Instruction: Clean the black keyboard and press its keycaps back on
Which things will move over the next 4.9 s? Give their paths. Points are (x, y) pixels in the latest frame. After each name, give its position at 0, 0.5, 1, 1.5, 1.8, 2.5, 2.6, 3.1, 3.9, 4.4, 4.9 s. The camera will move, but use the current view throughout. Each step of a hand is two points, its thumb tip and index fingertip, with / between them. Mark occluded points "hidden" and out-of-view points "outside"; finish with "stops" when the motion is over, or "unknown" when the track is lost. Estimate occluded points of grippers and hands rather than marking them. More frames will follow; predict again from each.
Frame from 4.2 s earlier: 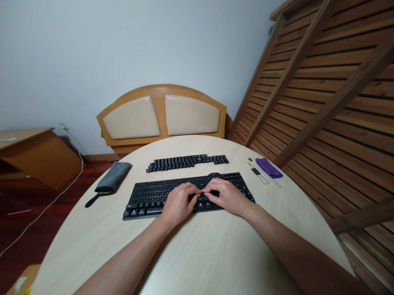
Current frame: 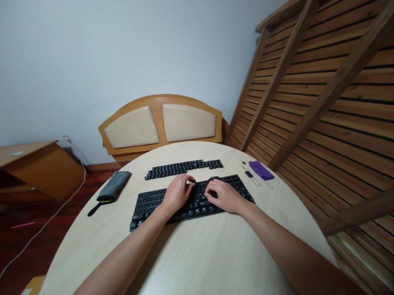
black keycap: (193, 182) (197, 198) (197, 199) (197, 199) (196, 199) (196, 203) (196, 203) hidden hidden hidden hidden
left hand: (192, 183)/(193, 182) (195, 199)/(199, 197) (195, 199)/(201, 196) (195, 200)/(198, 196) (192, 199)/(196, 198) (184, 211)/(181, 197) (184, 212)/(182, 198) (184, 213)/(183, 199) (181, 211)/(181, 205) (181, 211)/(181, 207) (181, 212)/(181, 208)
right hand: (208, 194)/(208, 197) (207, 194)/(207, 197) (207, 194)/(207, 198) (200, 201)/(198, 200) (200, 200)/(199, 202) (201, 200)/(199, 203) (201, 200)/(198, 202) (202, 197)/(200, 198) (201, 198)/(197, 199) (196, 188)/(193, 189) (186, 175)/(184, 171)

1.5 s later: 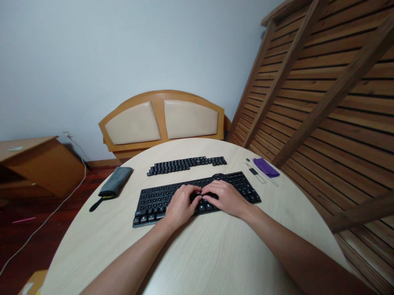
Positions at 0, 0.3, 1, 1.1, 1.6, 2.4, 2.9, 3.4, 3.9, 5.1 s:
black keycap: hidden hidden hidden hidden hidden (190, 165) (190, 165) (188, 168) (196, 183) (195, 196)
left hand: (199, 197)/(202, 193) (196, 196)/(200, 194) (188, 208)/(184, 193) (188, 209)/(185, 194) (188, 209)/(186, 195) (184, 208)/(185, 201) (184, 208)/(184, 203) (185, 208)/(185, 204) (185, 209)/(185, 205) (184, 211)/(185, 204)
right hand: (204, 197)/(202, 197) (204, 197)/(203, 199) (205, 197)/(203, 200) (205, 196)/(202, 199) (206, 194)/(203, 195) (205, 194)/(201, 196) (200, 185)/(196, 186) (189, 171)/(187, 167) (196, 181)/(194, 181) (198, 198)/(197, 197)

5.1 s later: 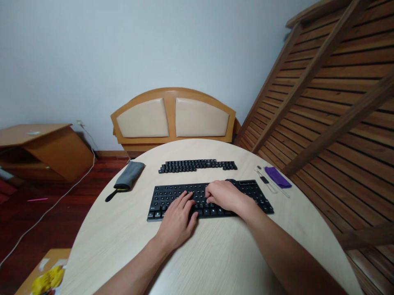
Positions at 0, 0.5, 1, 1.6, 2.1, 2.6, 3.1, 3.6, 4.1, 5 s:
black keycap: (195, 170) (195, 170) (195, 170) (196, 169) (202, 175) (209, 181) (207, 195) (207, 198) (207, 199) hidden
left hand: (195, 212)/(196, 205) (195, 212)/(196, 205) (193, 209)/(193, 197) (192, 208)/(192, 195) (192, 208)/(192, 195) (192, 208)/(191, 195) (192, 208)/(192, 195) (192, 209)/(195, 198) (192, 210)/(197, 202) (192, 209)/(197, 201)
right hand: (209, 201)/(208, 200) (209, 200)/(209, 200) (214, 201)/(213, 200) (198, 173)/(196, 167) (203, 177)/(202, 176) (210, 184)/(208, 184) (208, 198)/(207, 197) (209, 202)/(208, 198) (209, 203)/(208, 200) (198, 181)/(197, 178)

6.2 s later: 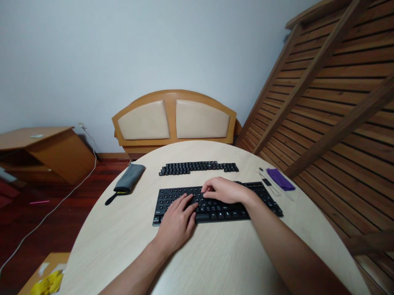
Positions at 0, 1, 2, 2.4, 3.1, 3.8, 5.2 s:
black keycap: (203, 193) (203, 202) (203, 203) (204, 203) (203, 203) (204, 203) hidden
left hand: (193, 213)/(198, 205) (193, 213)/(198, 205) (193, 213)/(198, 205) (193, 213)/(198, 205) (193, 213)/(198, 205) (193, 213)/(198, 205) (189, 175)/(190, 173)
right hand: (203, 196)/(202, 195) (205, 204)/(204, 202) (206, 203)/(207, 204) (206, 202)/(206, 202) (206, 201)/(206, 203) (207, 202)/(206, 203) (214, 225)/(207, 191)

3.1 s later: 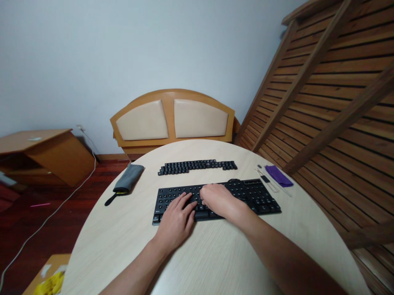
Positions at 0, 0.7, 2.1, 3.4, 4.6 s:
black keycap: (187, 171) (187, 171) (189, 171) (195, 200) (193, 202)
left hand: (192, 211)/(197, 203) (192, 211)/(197, 203) (187, 174)/(189, 172) (195, 203)/(196, 202) (193, 203)/(195, 204)
right hand: (205, 199)/(204, 201) (205, 201)/(205, 201) (212, 223)/(205, 190) (212, 222)/(204, 188) (208, 222)/(206, 192)

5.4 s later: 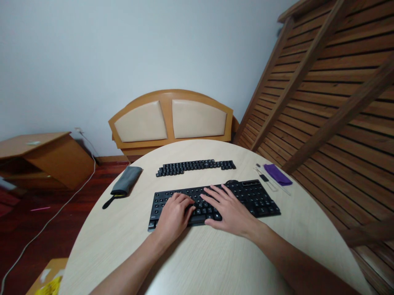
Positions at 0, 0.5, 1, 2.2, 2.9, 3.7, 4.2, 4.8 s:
black keycap: (158, 175) (158, 175) (158, 175) (158, 175) (158, 176) (156, 202) stops
left hand: (193, 207)/(196, 206) (194, 207)/(196, 205) (193, 206)/(196, 206) (187, 198)/(189, 198) (157, 178)/(158, 176) (156, 203)/(158, 206) stops
right hand: (207, 223)/(200, 197) (205, 223)/(195, 207) (206, 223)/(195, 207) (205, 220)/(194, 205) (206, 218)/(196, 202) stops

